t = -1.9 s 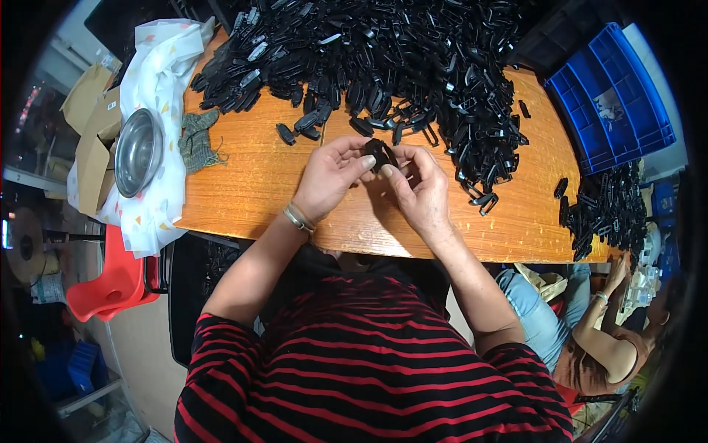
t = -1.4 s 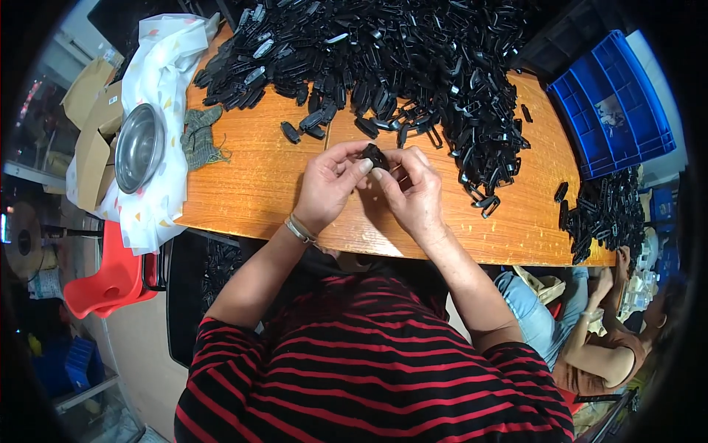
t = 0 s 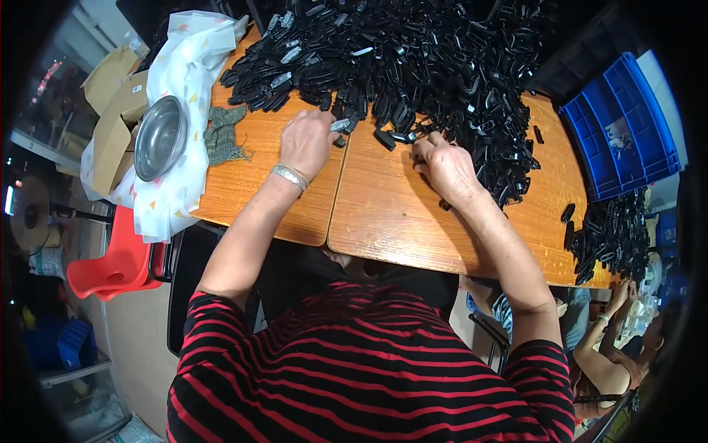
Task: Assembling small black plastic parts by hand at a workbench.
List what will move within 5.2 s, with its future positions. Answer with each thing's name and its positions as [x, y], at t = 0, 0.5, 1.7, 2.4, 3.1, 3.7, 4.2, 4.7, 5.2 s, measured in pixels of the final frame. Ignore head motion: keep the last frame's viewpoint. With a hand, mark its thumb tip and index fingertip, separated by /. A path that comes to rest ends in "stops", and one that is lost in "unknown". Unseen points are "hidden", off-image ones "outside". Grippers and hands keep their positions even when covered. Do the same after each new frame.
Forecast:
black plastic clip body: hidden [361, 153] [357, 180] hidden hidden hidden hidden hidden hidden
black plastic clip frame: hidden [375, 149] [363, 181] hidden hidden hidden hidden hidden hidden
black plastic clip body: [314, 136] [314, 136] [314, 136] [314, 136] [315, 140] [312, 151] [355, 162] [363, 166] [359, 184]
black plastic clip frame: [446, 204] [446, 204] [446, 204] [446, 204] [414, 206] [415, 209] [380, 170] [373, 169] [366, 186]
left hand: [334, 131]/[329, 121] [357, 153]/[361, 147] [359, 184]/[360, 165] [273, 234]/[271, 244] [308, 141]/[309, 129] [306, 150]/[304, 142] [347, 165]/[351, 152] [359, 174]/[363, 160] [358, 182]/[368, 180]
right hand: [422, 163]/[422, 152] [377, 158]/[378, 138] [364, 194]/[369, 173] [339, 240]/[340, 210] [414, 206]/[416, 194] [421, 219]/[421, 203] [381, 185]/[389, 172] [372, 183]/[380, 168] [364, 198]/[378, 174]

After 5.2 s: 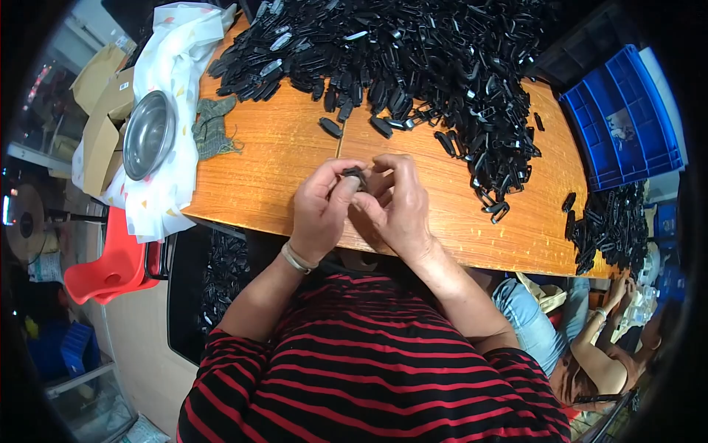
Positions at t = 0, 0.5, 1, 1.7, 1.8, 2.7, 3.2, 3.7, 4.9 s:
black plastic clip body: [330, 127] [330, 127] [331, 131] [364, 142] [368, 143] [363, 154] [359, 163] [321, 200] hidden
black plastic clip frame: [444, 143] [444, 143] [443, 139] [390, 141] [380, 140] [372, 153] [367, 166] [325, 202] hidden
black plastic clip body: [381, 126] [381, 126] [381, 126] [381, 126] [381, 126] [381, 126] [381, 126] [381, 126] [370, 143]
left hand: [352, 174]/[362, 171] [290, 231]/[291, 244] [315, 142]/[322, 128] [360, 143]/[368, 133] [365, 146]/[373, 133] [358, 157]/[365, 141] [362, 166]/[371, 149] [317, 179]/[330, 201] [372, 139]/[363, 133]
right hand: [359, 189]/[373, 164] [336, 227]/[340, 203] [427, 139]/[448, 138] [389, 154]/[395, 135] [381, 150]/[385, 128] [373, 163]/[376, 147] [363, 175]/[373, 155] [316, 213]/[322, 174] [415, 141]/[422, 129]

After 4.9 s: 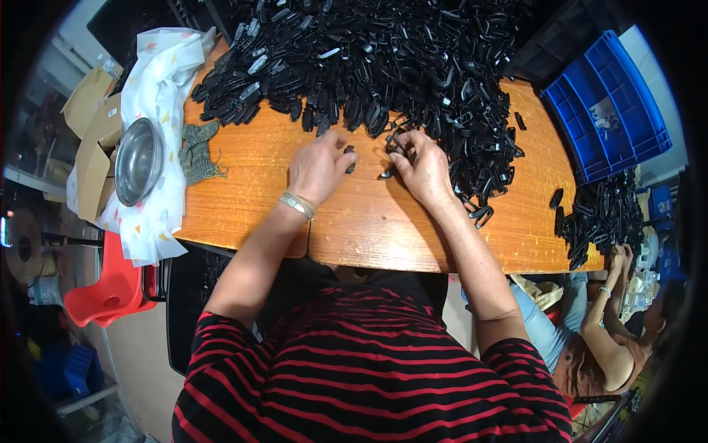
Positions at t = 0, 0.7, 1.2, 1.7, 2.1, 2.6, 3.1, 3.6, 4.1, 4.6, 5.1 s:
black plastic clip body: [350, 158] [354, 159] [356, 161] [338, 196] hidden hidden hidden hidden hidden hidden hidden
black plastic clip frame: [395, 145] [380, 157] [367, 164] [342, 199] hidden hidden hidden hidden hidden hidden hidden
black plastic clip body: [323, 125] [323, 125] [323, 125] [323, 125] [323, 125] [321, 124] [333, 154] [323, 164] [326, 168] [324, 201] hidden
black plastic clip frame: [386, 175] [386, 175] [386, 175] [386, 175] [386, 175] [381, 175] [347, 156] [338, 164] [333, 172] [325, 203] hidden
left hand: [352, 154]/[343, 149] [354, 158]/[353, 147] [355, 166]/[357, 149] [328, 172]/[346, 188] [249, 244]/[249, 245] [327, 131]/[324, 117] [326, 157]/[333, 149] [324, 169]/[331, 158] [326, 176]/[331, 157] [316, 179]/[332, 192] [246, 211]/[246, 201]
right hand: [395, 153]/[401, 140] [380, 166]/[382, 151] [367, 173]/[369, 156] [324, 210]/[338, 177] [353, 213]/[349, 192] [385, 185]/[382, 170] [345, 166]/[353, 151] [344, 174]/[348, 162] [342, 182]/[345, 169] [315, 215]/[325, 189] [380, 169]/[384, 156]

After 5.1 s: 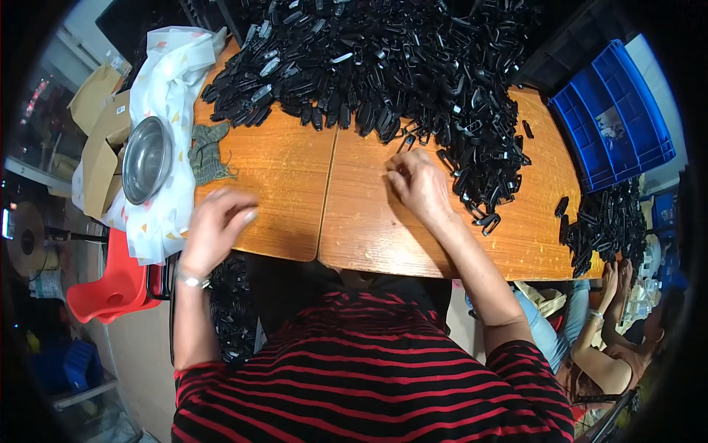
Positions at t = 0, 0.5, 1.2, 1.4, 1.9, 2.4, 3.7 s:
black plastic clip frame: [406, 143] [406, 130] [389, 171] [383, 187] [388, 195] [375, 220] [355, 208]
black plastic clip body: hidden hidden hidden hidden hidden [354, 163] [345, 203]
left hand: [255, 214]/[255, 204] [388, 111]/[393, 97] [328, 149]/[340, 134] [318, 163]/[326, 150] [347, 163]/[344, 152] [350, 174]/[343, 166] [333, 191]/[354, 195]
right hand: [389, 175]/[393, 162] [405, 154]/[401, 140] [385, 175]/[387, 158] [383, 189]/[387, 178] [382, 204]/[392, 190] [387, 214]/[373, 201] [342, 218]/[355, 188]

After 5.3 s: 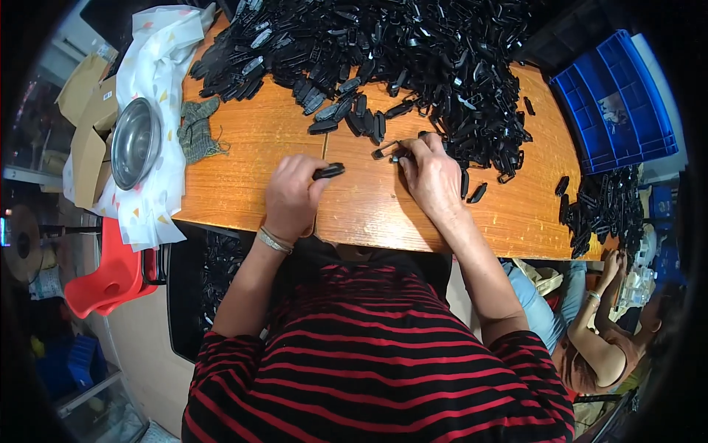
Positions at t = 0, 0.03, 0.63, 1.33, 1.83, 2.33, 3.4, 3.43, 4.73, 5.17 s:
black plastic clip body: [329, 171] [332, 173] [343, 176] [343, 170] [344, 165] [345, 170] hidden hidden hidden hidden
black plastic clip frame: [402, 155] [399, 155] [395, 165] [358, 166] [356, 165] [354, 174] hidden hidden hidden hidden
black plastic clip frame: [385, 151] [384, 151] [347, 211] [347, 211] [347, 211] [347, 211] [346, 207] [346, 206] [360, 159] [351, 192]
black plastic clip body: [323, 127] [323, 127] [323, 127] [323, 127] [323, 127] [323, 127] [323, 127] [323, 127] [351, 156] [347, 190]
left hand: [322, 177]/[322, 166] [325, 179]/[325, 168] [332, 182]/[333, 166] [346, 180]/[342, 162] [342, 173]/[343, 156] [348, 181]/[350, 160] [304, 165]/[298, 151] [315, 157]/[309, 143] [349, 166]/[355, 146] [341, 167]/[357, 182]
right hand: [408, 161]/[408, 148] [407, 161]/[406, 148] [399, 171]/[405, 160] [364, 177]/[368, 161] [361, 177]/[365, 161] [354, 186]/[360, 169] [343, 219]/[354, 200] [346, 218]/[354, 200] [361, 172]/[366, 157] [332, 207]/[354, 171]

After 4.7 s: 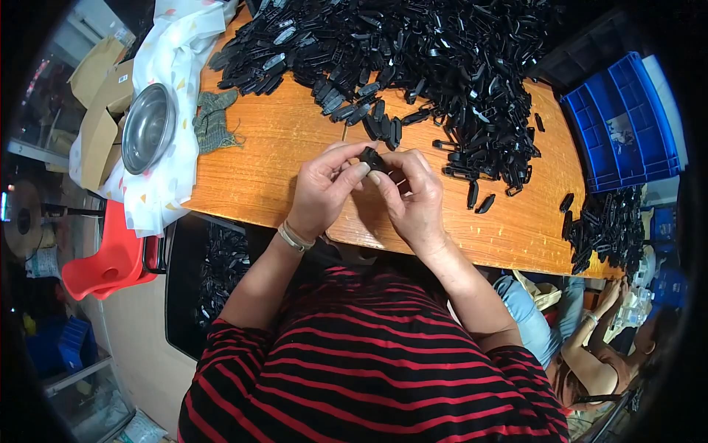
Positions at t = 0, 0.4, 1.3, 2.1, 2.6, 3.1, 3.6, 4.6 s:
black plastic clip frame: [377, 162] [366, 193] hidden hidden hidden hidden hidden hidden
black plastic clip body: [368, 158] [362, 191] hidden hidden hidden hidden hidden hidden
black plastic clip frame: [418, 165] [418, 165] [417, 164] [407, 182] [401, 155] [391, 148] hidden hidden
black plastic clip body: hidden hidden hidden [366, 117] [363, 133] [378, 144] [369, 163] hidden
left hand: [364, 168]/[371, 149] [357, 168]/[371, 185] [360, 121]/[356, 105] [370, 120]/[359, 114] [365, 137]/[362, 122] [373, 150]/[378, 132] [366, 157]/[380, 150] [345, 158]/[355, 147]
right hand: [376, 175]/[382, 160] [345, 207]/[369, 173] [427, 177]/[417, 161] [411, 190]/[417, 175] [398, 166]/[406, 157] [389, 157]/[394, 143] [365, 178]/[384, 148] [442, 193]/[439, 177]

